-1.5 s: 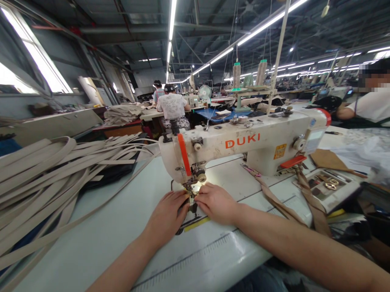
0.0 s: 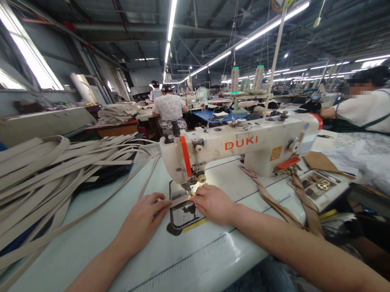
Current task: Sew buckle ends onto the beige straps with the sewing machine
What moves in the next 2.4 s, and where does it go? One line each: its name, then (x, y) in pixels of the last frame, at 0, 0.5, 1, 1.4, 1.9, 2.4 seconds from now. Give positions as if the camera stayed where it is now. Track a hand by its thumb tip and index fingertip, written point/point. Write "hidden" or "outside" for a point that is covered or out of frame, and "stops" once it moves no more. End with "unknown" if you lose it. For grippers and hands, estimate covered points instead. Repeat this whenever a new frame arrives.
beige strap: (179, 200) (188, 199) (189, 198) stops
left hand: (169, 206)/(173, 204) (186, 200)/(191, 201) (186, 201)/(191, 201) (186, 200)/(190, 200) stops

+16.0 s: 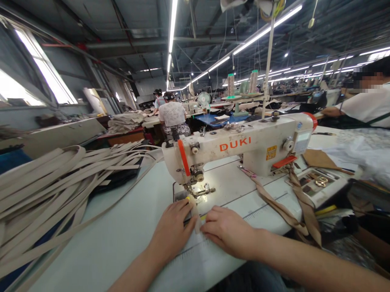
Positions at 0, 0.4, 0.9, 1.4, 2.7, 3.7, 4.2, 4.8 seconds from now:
beige strap: (196, 214) (195, 208) (193, 203) (191, 199) (192, 197) (183, 200) (189, 198) (190, 198)
left hand: (195, 215)/(194, 205) (193, 214)/(193, 206) (190, 212)/(192, 206) (190, 207)/(192, 201) (189, 201)/(193, 197) (176, 208)/(179, 206) (186, 200)/(189, 200) (187, 199)/(191, 200)
right hand: (204, 235)/(204, 236) (199, 221)/(199, 220) (196, 211)/(197, 210) (195, 206)/(195, 204) (196, 203)/(197, 205) (196, 201)/(194, 202) stops

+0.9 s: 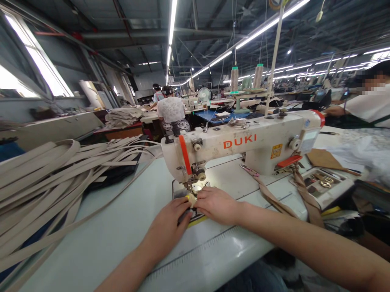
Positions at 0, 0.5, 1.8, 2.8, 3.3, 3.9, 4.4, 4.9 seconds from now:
beige strap: (193, 202) (191, 198) (192, 196) (183, 199) (189, 197) stops
left hand: (190, 211)/(192, 205) (190, 206)/(192, 199) (189, 200)/(193, 195) (175, 207)/(178, 205) (186, 198)/(189, 198) (187, 198)/(191, 199) (180, 202)/(185, 201) (182, 197)/(185, 203)
right hand: (196, 210)/(197, 209) (196, 205)/(196, 203) (196, 202)/(197, 204) (197, 200)/(194, 201) (194, 204)/(193, 200) (197, 203)/(195, 201) (197, 203)/(193, 200) (201, 201)/(201, 202)

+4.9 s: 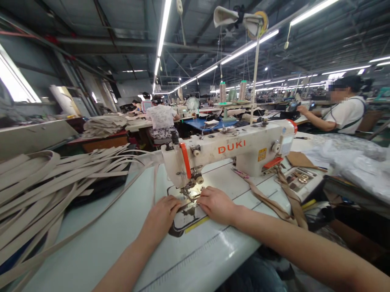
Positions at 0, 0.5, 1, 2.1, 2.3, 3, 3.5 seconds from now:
beige strap: (185, 203) (178, 204) (180, 202) (182, 202) (182, 202) (178, 204) (177, 204)
pink thread snips: (242, 174) (235, 171) (236, 169) (189, 199) (188, 200) (222, 181) (238, 179)
left hand: (179, 204)/(182, 209) (179, 206)/(180, 207) (176, 203)/(178, 208) (176, 202)/(177, 207) (176, 202)/(178, 206) (179, 212)/(170, 226) (171, 199)/(174, 199)
right hand: (199, 205)/(198, 207) (238, 178)/(238, 174) (241, 174)/(238, 175) (185, 205)/(194, 204) (184, 206)/(193, 205) (221, 181)/(227, 187) (197, 220)/(193, 216)

